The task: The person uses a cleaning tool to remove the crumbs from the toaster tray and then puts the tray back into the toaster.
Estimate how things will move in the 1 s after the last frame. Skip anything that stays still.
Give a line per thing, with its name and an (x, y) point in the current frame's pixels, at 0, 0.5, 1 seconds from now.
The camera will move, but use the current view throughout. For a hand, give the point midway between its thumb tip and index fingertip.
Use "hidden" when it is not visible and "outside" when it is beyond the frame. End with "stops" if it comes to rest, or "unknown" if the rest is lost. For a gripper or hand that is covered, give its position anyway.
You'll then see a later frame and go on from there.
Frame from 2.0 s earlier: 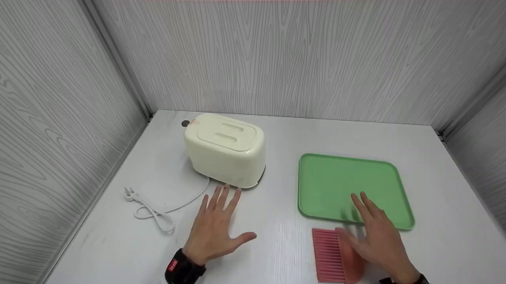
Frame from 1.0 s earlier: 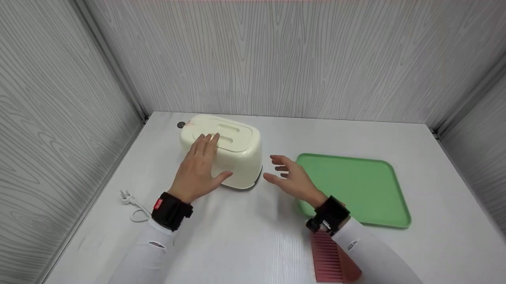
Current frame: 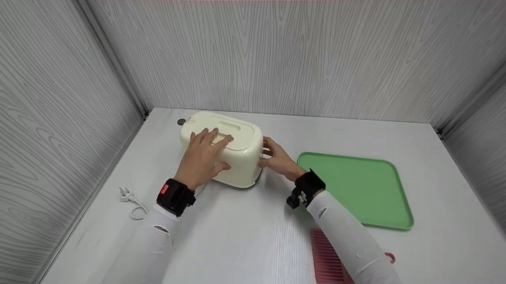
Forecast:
right hand: (254, 148) (256, 151) (259, 158)

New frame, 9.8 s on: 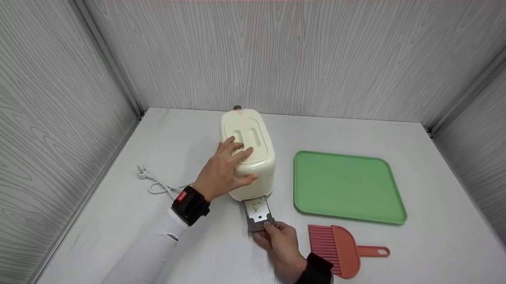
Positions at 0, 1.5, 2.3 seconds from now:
metal crumb tray: (258, 213) (262, 225) (272, 228)
right hand: (261, 219) (270, 242) (282, 251)

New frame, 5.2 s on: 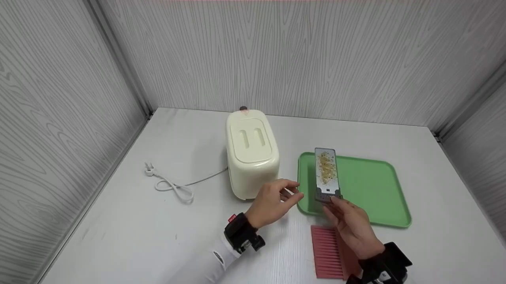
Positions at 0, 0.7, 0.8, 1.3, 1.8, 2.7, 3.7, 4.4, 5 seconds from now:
metal crumb tray: (327, 174) (319, 175) (319, 175) (318, 175) (319, 178) (319, 179) stops
left hand: (299, 188) (310, 191) (310, 191) (309, 191) (308, 193) (308, 190) stops
right hand: (329, 194) (324, 193) (323, 194) (323, 194) (327, 192) (333, 194) (354, 241) (357, 248) (356, 245)

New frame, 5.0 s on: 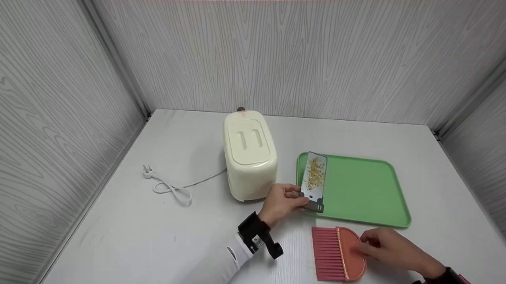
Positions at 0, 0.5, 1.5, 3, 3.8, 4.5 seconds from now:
metal crumb tray: (314, 181) (314, 182) (314, 184) (307, 189) (310, 190) (312, 197)
red hand brush: (341, 254) (352, 239) (354, 177) (330, 176) (335, 168) (332, 175)
right hand: (355, 246) (368, 236) (372, 178) (350, 171) (351, 168) (347, 175)

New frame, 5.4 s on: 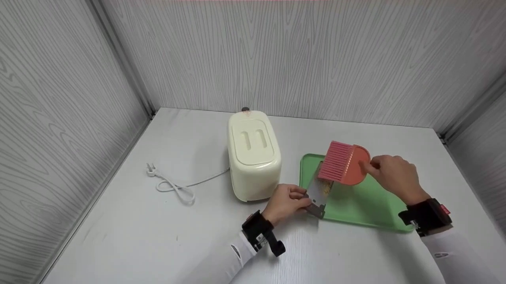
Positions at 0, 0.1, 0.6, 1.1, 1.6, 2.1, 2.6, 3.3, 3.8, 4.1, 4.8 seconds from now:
red hand brush: (346, 164) (345, 166) (340, 180) (344, 182) (351, 176) (352, 172) (340, 182) (344, 184) (352, 178) (354, 173) (352, 168)
right hand: (363, 168) (362, 168) (358, 181) (365, 181) (373, 176) (375, 171) (362, 180) (367, 181) (374, 176) (376, 173) (368, 172)

